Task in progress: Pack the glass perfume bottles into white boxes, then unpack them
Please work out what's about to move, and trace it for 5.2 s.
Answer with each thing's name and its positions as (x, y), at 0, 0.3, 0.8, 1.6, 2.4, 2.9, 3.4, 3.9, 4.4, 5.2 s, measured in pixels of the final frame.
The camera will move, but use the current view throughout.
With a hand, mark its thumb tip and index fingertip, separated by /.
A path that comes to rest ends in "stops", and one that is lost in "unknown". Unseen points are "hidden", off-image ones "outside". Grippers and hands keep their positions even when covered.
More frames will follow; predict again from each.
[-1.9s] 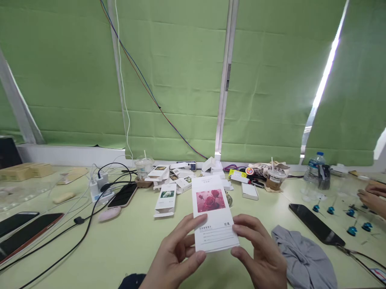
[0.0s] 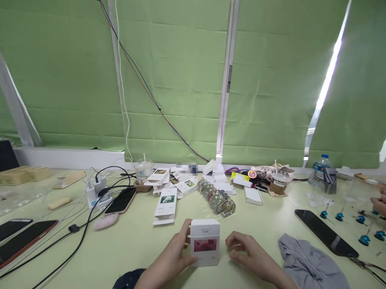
white box with pink rose picture: (205, 243) (198, 246) (124, 220) (132, 219) (129, 230) stops
white box with gardenia picture: (166, 204) (166, 204) (166, 204) (165, 205) (209, 226) (214, 222) (218, 223) (216, 222) (216, 220) (212, 220)
left hand: (193, 259)/(194, 220) (187, 261)/(189, 219) (116, 222)/(116, 207) (140, 215)/(141, 205) (199, 219)/(202, 212) (204, 229)/(205, 222) (206, 285)/(205, 227) (212, 264)/(206, 236) (212, 257)/(206, 240) (214, 257)/(207, 240)
right hand: (234, 256)/(228, 250) (231, 255)/(223, 252) (186, 260)/(179, 234) (170, 228)/(161, 220) (218, 244)/(217, 242) (233, 250)/(233, 251) (243, 260)/(238, 246) (240, 258)/(240, 249) (239, 260)/(241, 253) (240, 247)/(237, 248)

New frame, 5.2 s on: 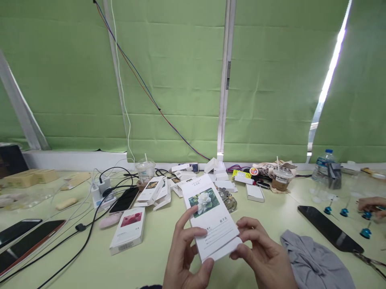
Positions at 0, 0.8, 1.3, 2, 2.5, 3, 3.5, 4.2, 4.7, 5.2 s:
white box with gardenia picture: (210, 218) (211, 219) (212, 218) (214, 216) (196, 235) (188, 242) (126, 215) (117, 222) (121, 220) (121, 220)
white box with yellow flower picture: (150, 189) (150, 189) (150, 189) (150, 189) (150, 189) (150, 189) (150, 189) (150, 189) (155, 185) (183, 180)
left hand: (212, 253)/(206, 237) (219, 259)/(208, 239) (218, 256)/(210, 240) (213, 250)/(210, 236) (201, 278)/(216, 237) (190, 274)/(207, 258) (132, 231)/(145, 222) (150, 221)/(150, 202) (160, 187)/(156, 183) (184, 190)/(180, 181)
right hand: (239, 243)/(237, 245) (240, 237)/(239, 248) (239, 235)/(241, 245) (233, 241)/(231, 232) (208, 250)/(211, 250) (208, 246)/(213, 256) (206, 245)/(213, 256) (205, 245)/(212, 255) (203, 245)/(210, 251) (204, 244)/(210, 249)

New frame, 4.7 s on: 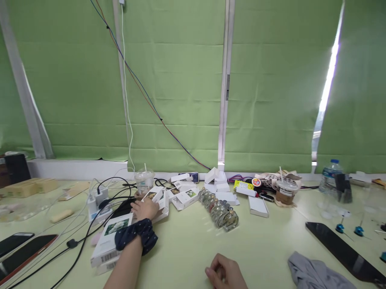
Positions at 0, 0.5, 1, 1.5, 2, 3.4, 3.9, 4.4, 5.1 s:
white box with yellow flower picture: (153, 198) (181, 195) (202, 256) (199, 267) (202, 266) (201, 257) (201, 259) (202, 263) (204, 266)
left hand: (159, 199)/(156, 195) (183, 203)/(180, 193) outside/(203, 249) outside/(201, 263) outside/(203, 265) outside/(202, 267) outside/(202, 268) outside/(204, 270) outside/(204, 269)
right hand: (203, 269)/(210, 276) (203, 267)/(210, 273) (207, 280)/(202, 267) outside/(204, 276) outside/(207, 275) outside/(207, 274) outside/(207, 277) outside/(207, 279) outside/(207, 277)

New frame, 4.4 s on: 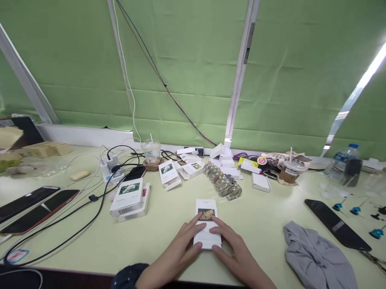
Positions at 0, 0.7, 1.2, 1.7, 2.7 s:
white box with yellow flower picture: (207, 222) (210, 232) (206, 231) (171, 215) (174, 209)
white box with gardenia picture: (169, 173) (169, 173) (169, 173) (169, 173) (169, 164)
left hand: (199, 244)/(207, 226) (198, 240)/(206, 225) (196, 238)/(199, 224) (153, 217)/(162, 210) (177, 168)/(172, 165)

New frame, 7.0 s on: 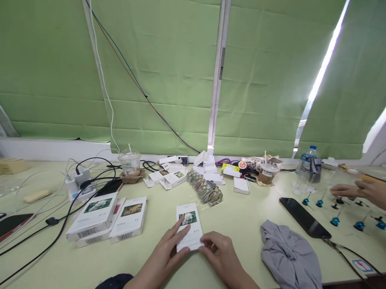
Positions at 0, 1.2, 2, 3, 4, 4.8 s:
white box with gardenia picture: (189, 226) (181, 223) (175, 209) (124, 211) stops
white box with light green jasmine picture: (176, 177) (176, 177) (176, 177) (176, 177) (176, 177) (173, 193)
left hand: (186, 246)/(191, 226) (178, 240)/(182, 226) (176, 233)/(189, 211) (128, 223)/(140, 215) (175, 195)/(173, 188) (178, 218)/(180, 216)
right hand: (199, 246)/(198, 244) (202, 240)/(198, 239) (200, 244)/(197, 246) (199, 245)/(197, 252) stops

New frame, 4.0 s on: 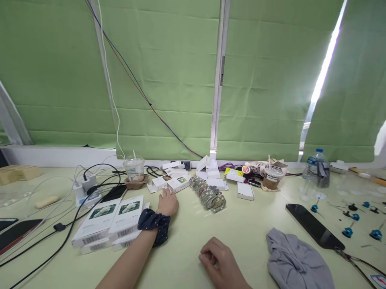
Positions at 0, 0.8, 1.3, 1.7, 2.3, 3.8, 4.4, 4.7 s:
white box with light green jasmine picture: (179, 182) (176, 199) (192, 227) (190, 232) (191, 233) (193, 233) (193, 234) (189, 235)
left hand: (178, 200)/(176, 194) (182, 224)/(183, 222) (191, 288)/(206, 271) (175, 271)/(184, 234) (187, 272)/(190, 238) (188, 257)/(191, 238) (186, 266)/(190, 237) (190, 263)/(189, 237)
right hand: (201, 254)/(201, 262) (205, 254)/(202, 260) (216, 267)/(204, 262) (204, 280)/(198, 264) (200, 268)/(194, 264) (202, 256)/(199, 258) (204, 258)/(200, 258) (201, 270)/(190, 264)

